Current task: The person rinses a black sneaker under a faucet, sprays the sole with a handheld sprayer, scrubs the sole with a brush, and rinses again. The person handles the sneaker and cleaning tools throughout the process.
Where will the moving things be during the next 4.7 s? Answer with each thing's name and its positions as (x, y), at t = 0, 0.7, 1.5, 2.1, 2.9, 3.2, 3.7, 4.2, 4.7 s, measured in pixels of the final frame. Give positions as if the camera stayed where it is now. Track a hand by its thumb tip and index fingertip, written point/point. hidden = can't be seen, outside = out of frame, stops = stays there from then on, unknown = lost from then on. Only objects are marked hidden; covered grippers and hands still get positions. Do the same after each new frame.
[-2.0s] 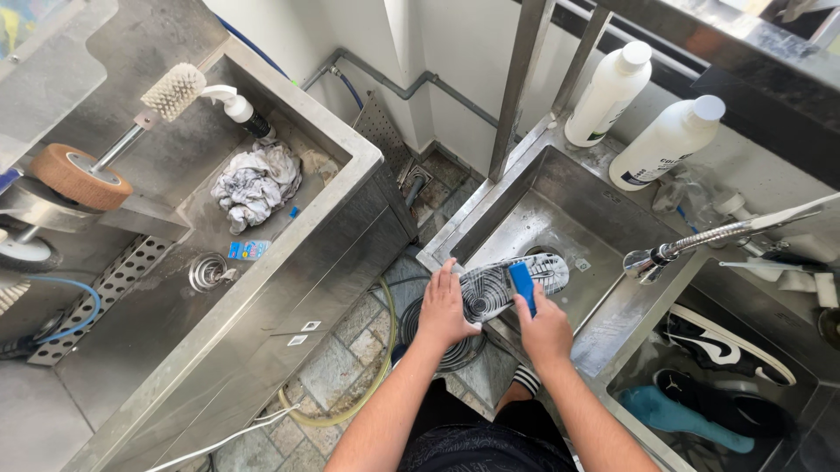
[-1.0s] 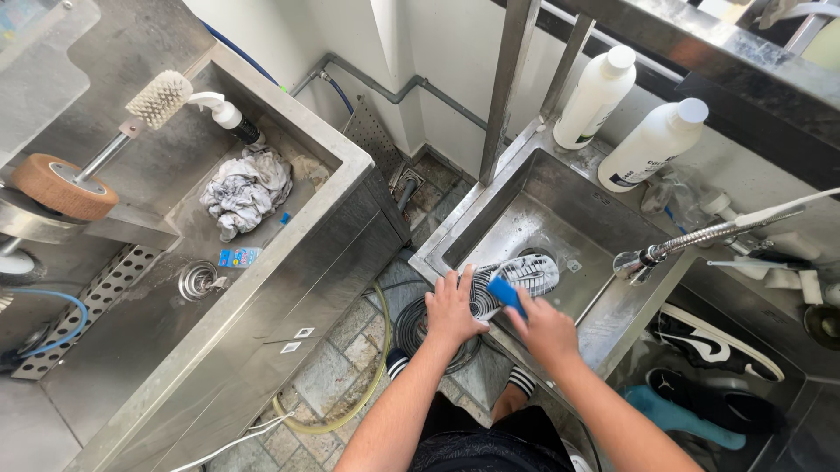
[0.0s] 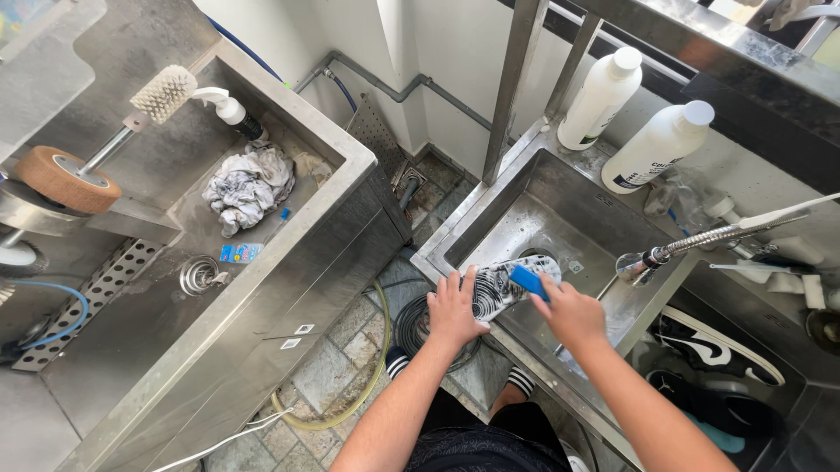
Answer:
black sneaker with black treaded sole: (501, 285) (502, 281) (504, 278) (510, 282) (513, 274) (510, 273) (508, 266) (512, 269) (534, 279)
blue scrub brush: (528, 281) (510, 289) (512, 301) (497, 292) (523, 303) (658, 334) (568, 307) (530, 298) (530, 298)
left hand: (486, 332)/(472, 265) (484, 330)/(469, 266) (488, 328)/(471, 263) (492, 328)/(475, 263) (495, 323)/(475, 260) (491, 323)/(471, 258) (496, 315)/(471, 254) (497, 317)/(476, 254) (521, 322)/(503, 258)
right hand: (530, 301)/(539, 277) (519, 302)/(533, 283) (518, 310)/(531, 289) (515, 294)/(528, 273) (530, 320)/(541, 300) (653, 359)/(674, 336) (587, 340)/(585, 314) (650, 288)/(646, 285) (677, 303)/(697, 276)

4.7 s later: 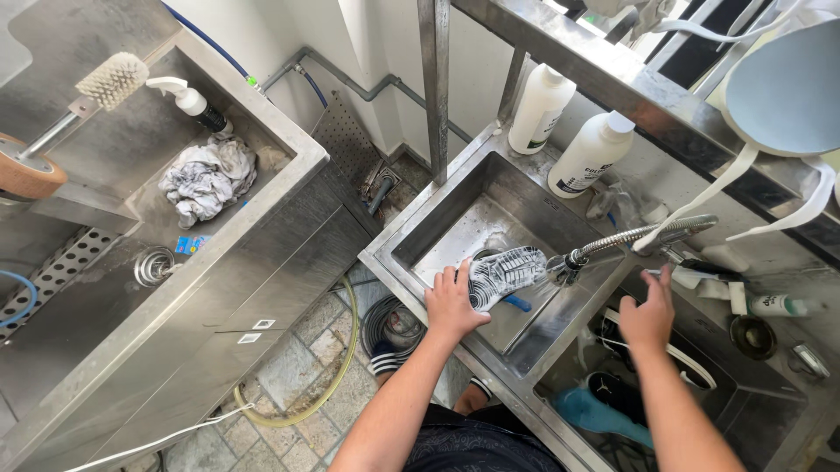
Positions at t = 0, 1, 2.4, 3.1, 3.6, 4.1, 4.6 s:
black sneaker with black treaded sole: (496, 277) (463, 266) (469, 257) (524, 273) (449, 252) (426, 249) (419, 249)
chrome faucet lever: (655, 273) hidden (643, 261) stops
left hand: (486, 319)/(466, 257) (460, 301)/(451, 240) (444, 279)/(436, 225) (466, 232)/(468, 243) (393, 234)/(402, 229) (363, 237)/(373, 231) (358, 230)/(367, 224)
right hand: (633, 293)/(649, 266) (489, 238)/(496, 229) (520, 255)/(520, 251) (581, 273)/(578, 269) (511, 248)/(508, 245) (495, 229)/(471, 238) (485, 239)/(478, 235)

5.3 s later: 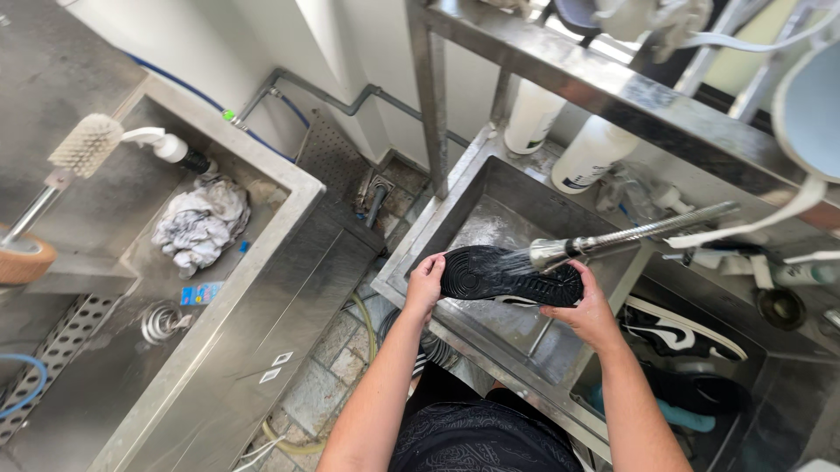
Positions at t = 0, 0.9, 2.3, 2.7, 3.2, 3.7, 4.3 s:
black sneaker with black treaded sole: (509, 277) (548, 280) (446, 274) (451, 278) (427, 290) (337, 317) (94, 455)
white sponge block: hidden hidden hidden hidden hidden (644, 316) (299, 321)
chrome faucet lever: (677, 257) (677, 257) (679, 255) (689, 231) hidden hidden hidden
left hand: (442, 257)/(449, 255) (492, 257)/(487, 255) (429, 268)/(412, 256) (426, 277)/(408, 267) (381, 318)/(372, 310) (281, 358)/(275, 349) outside
right hand: (542, 311)/(564, 261) (580, 320)/(612, 273) (693, 257)/(711, 244) (683, 257)/(699, 259) (596, 305)/(605, 289) (619, 315)/(651, 307) (296, 337)/(307, 305)

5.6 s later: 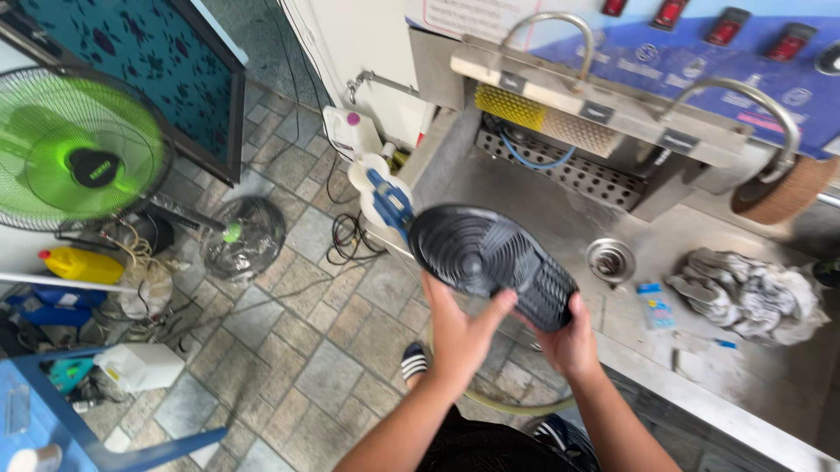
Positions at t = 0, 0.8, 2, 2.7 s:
black sneaker with black treaded sole: (493, 264) (352, 194) (400, 197) (392, 190)
blue spray gun with white bottle: (386, 199) (445, 210) (514, 267) (505, 257)
left hand: (502, 300)/(452, 257) (348, 205)/(335, 162) (404, 219)/(393, 182) (391, 222)/(384, 172)
right hand: (578, 299)/(546, 274) (426, 232)/(429, 214) (502, 299)/(508, 294) (496, 287)/(501, 285)

